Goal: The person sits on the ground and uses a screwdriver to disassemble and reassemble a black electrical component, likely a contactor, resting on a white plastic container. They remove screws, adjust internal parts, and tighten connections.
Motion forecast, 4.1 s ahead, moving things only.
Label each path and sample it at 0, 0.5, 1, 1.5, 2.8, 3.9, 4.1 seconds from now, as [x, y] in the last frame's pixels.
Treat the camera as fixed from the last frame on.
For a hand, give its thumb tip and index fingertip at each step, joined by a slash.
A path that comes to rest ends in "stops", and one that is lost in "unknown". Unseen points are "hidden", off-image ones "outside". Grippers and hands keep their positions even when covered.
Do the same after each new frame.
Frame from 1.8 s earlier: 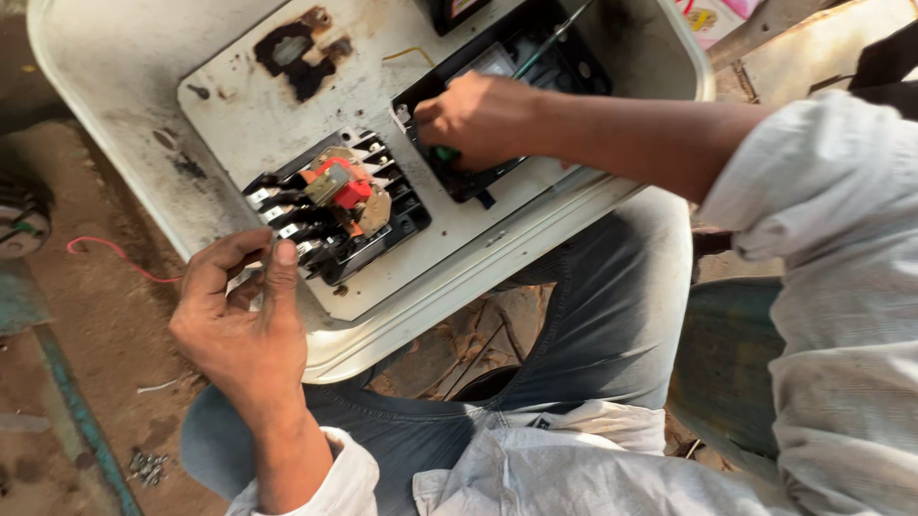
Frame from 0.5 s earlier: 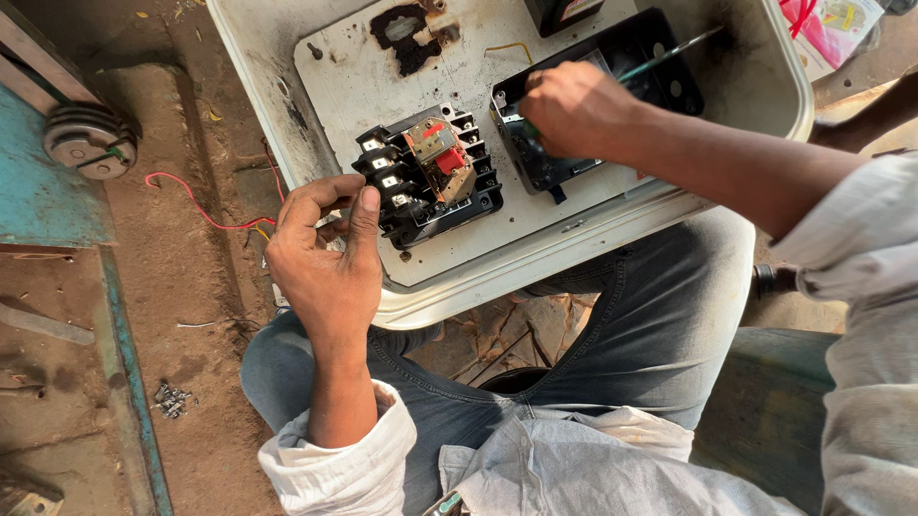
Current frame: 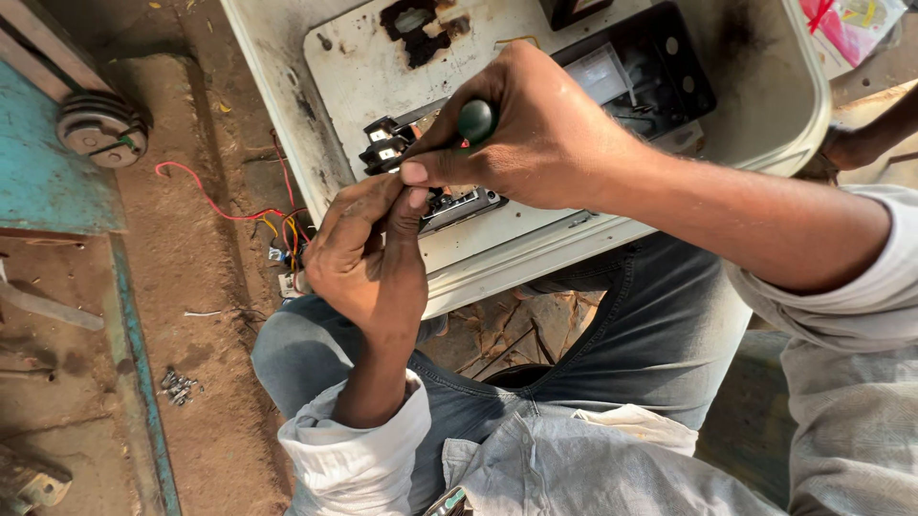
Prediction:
green-handled screwdriver: [476, 120] [508, 182] [515, 198] [516, 205] [484, 127] [449, 113] [440, 118]
small terminal screw with clamp: hidden [424, 201] [426, 214] [432, 216] [372, 193] stops
left hand: [416, 185]/[399, 173] [413, 211]/[411, 203] [421, 221]/[416, 197] [433, 226]/[427, 204] [362, 192]/[362, 197] [360, 190]/[358, 200] [357, 189]/[354, 197]
right hand: [419, 178]/[431, 161] [442, 200]/[429, 169] [441, 209]/[429, 189] [442, 215]/[438, 202] [423, 168]/[416, 113] [468, 72]/[555, 34] [451, 72]/[543, 40]

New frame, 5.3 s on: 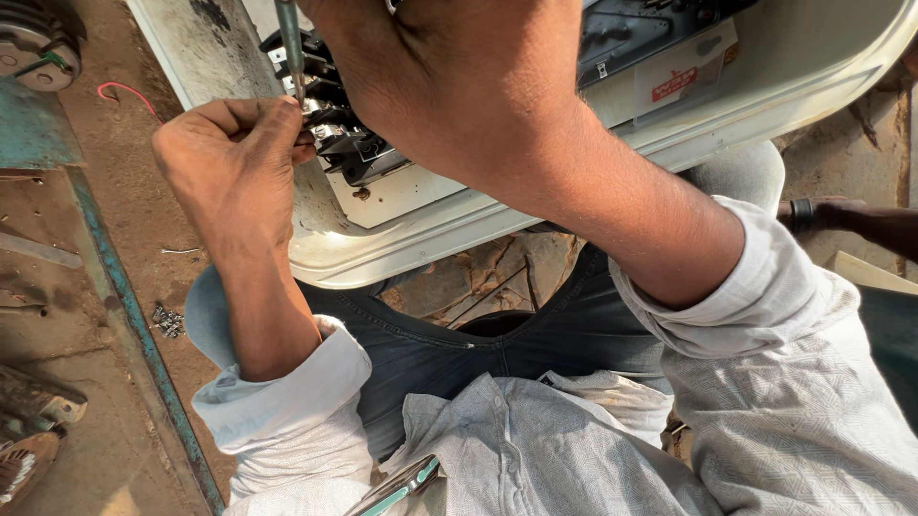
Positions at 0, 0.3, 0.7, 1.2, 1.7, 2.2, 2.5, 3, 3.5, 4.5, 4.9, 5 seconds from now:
green-handled screwdriver: [290, 29] [291, 31] [288, 17] [325, 8] outside outside outside outside outside outside outside outside
small terminal screw with clamp: [303, 106] [304, 104] [298, 97] [280, 111] [271, 112] [275, 112] [271, 111] [273, 113] [275, 115] [283, 103] stops
left hand: [292, 102]/[288, 112] [289, 102]/[285, 108] [286, 96]/[281, 99] [279, 112]/[267, 98] [273, 115]/[260, 100] [271, 122]/[238, 84] [272, 120]/[257, 91] [282, 124]/[262, 96] [284, 128]/[261, 98] [287, 121]/[270, 87] [270, 123]/[251, 91] [253, 111]/[219, 81]
right hand: outside/[351, 37] outside/[360, 45] outside outside outside outside outside outside outside outside [518, 36]/[493, 22] [522, 26]/[514, 18]

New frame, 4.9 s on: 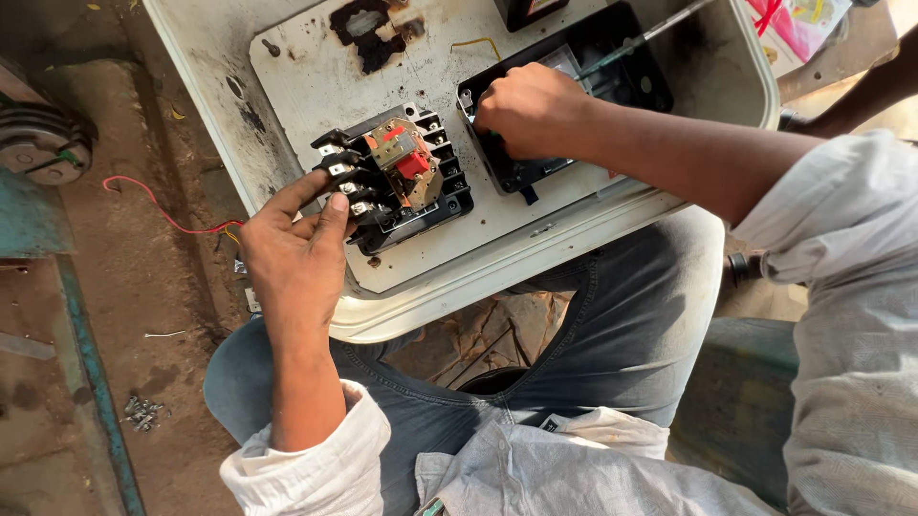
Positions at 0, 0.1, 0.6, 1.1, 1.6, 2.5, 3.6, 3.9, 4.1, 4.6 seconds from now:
green-handled screwdriver: [617, 54] [602, 54] [491, 86] [499, 73] [605, 65] [428, 138] [410, 132] [390, 155] [377, 150] [449, 62]
small terminal screw with clamp: hidden hidden hidden hidden hidden [365, 174] [353, 171] [341, 177] [341, 179] [360, 177]
left hand: [340, 202]/[323, 179] [331, 193]/[304, 173] [398, 180]/[383, 163] [372, 183]/[357, 170] [292, 177]/[275, 172] [347, 177]/[344, 166] [356, 181]/[347, 175] [342, 186]/[335, 167] [345, 185]/[334, 163] [358, 187]/[345, 169]
right hand: [513, 137]/[493, 129] [515, 131]/[508, 125] [476, 103]/[457, 90] [480, 118]/[483, 101] [501, 110]/[506, 121] [390, 176]/[386, 155] [372, 178]/[376, 156] [354, 183]/[343, 161] [361, 177]/[347, 158] outside/[559, 14]

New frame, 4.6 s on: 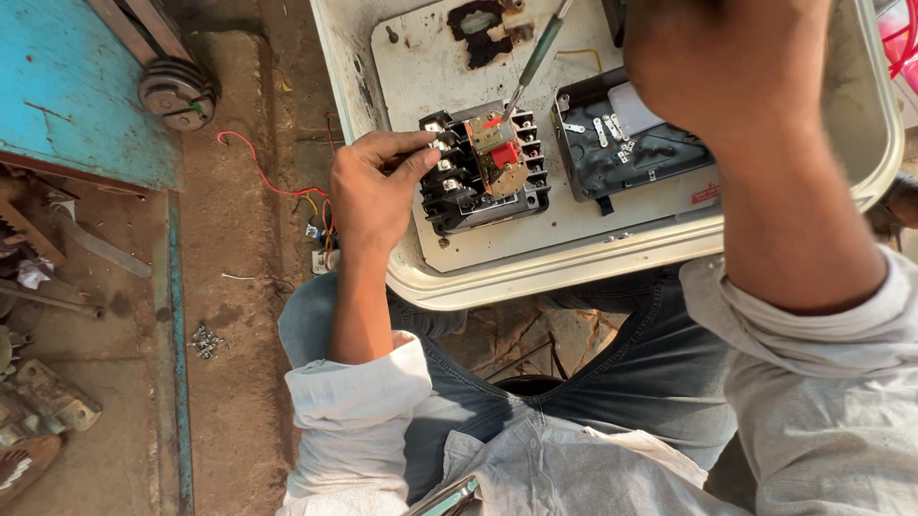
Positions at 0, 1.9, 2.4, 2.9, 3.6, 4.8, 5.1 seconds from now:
green-handled screwdriver: [545, 43] hidden hidden [464, 97] [474, 76] [687, 82] [733, 84]
left hand: [434, 154]/[425, 136] [446, 146]/[438, 131] [432, 153]/[430, 131] [425, 156]/[421, 136] [408, 151]/[404, 126] [404, 148]/[399, 128] [406, 140]/[398, 121]

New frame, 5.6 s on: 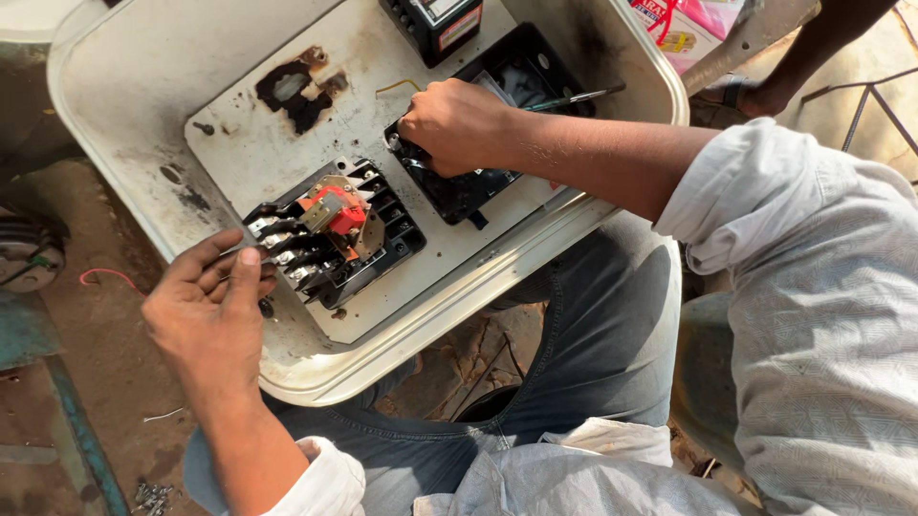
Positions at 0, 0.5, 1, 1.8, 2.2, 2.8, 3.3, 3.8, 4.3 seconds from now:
green-handled screwdriver: [545, 105] [570, 126] [546, 130] [432, 179] [329, 223] [322, 229] [313, 222] [298, 232] [277, 190]
small terminal screw with clamp: hidden hidden hidden hidden [263, 261] [264, 260] [255, 257] [241, 261] [239, 233]
left hand: [251, 254]/[235, 235] [253, 257]/[235, 239] [263, 247]/[249, 231] [284, 254]/[285, 236] [253, 268]/[259, 251] [251, 269]/[254, 252] [249, 270]/[250, 252] [236, 263]/[227, 245] [219, 254]/[204, 242]
right hand: [443, 151]/[437, 138] [436, 166]/[408, 156] [446, 170]/[450, 169] [317, 259]/[275, 246] [280, 248]/[256, 241] [273, 268]/[259, 245] [269, 266]/[255, 244] [251, 271]/[231, 253] [252, 227]/[232, 215]

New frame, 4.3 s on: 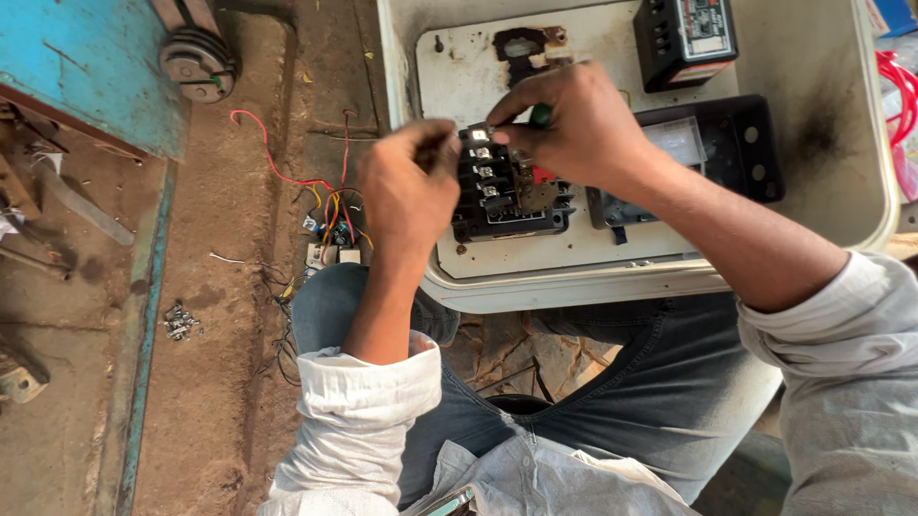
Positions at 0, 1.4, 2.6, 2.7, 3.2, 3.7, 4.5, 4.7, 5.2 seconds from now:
green-handled screwdriver: [541, 116] [515, 127] [546, 87] [542, 96] [597, 106] [669, 119] [647, 147] [642, 154] [629, 169]
black contactor with red centre: [511, 183] [511, 183] [511, 183] [511, 183] [502, 190] [507, 148] [508, 184] stops
small terminal screw with clamp: [485, 133] [465, 145] hidden hidden hidden hidden hidden hidden [469, 133]
left hand: [454, 141]/[447, 126] [455, 150]/[458, 138] [459, 147]/[460, 137] [465, 139]/[459, 134] [446, 129]/[438, 111] [451, 129]/[484, 144] [440, 126]/[446, 115] [436, 120]/[448, 117] [453, 134]/[472, 134]
right hand: [498, 134]/[492, 116] [476, 142]/[471, 131] [525, 104]/[511, 95] [517, 108]/[508, 100] [524, 215]/[514, 137] [530, 181]/[511, 160] [537, 193]/[535, 135] [539, 180]/[539, 114] [483, 187]/[478, 168]

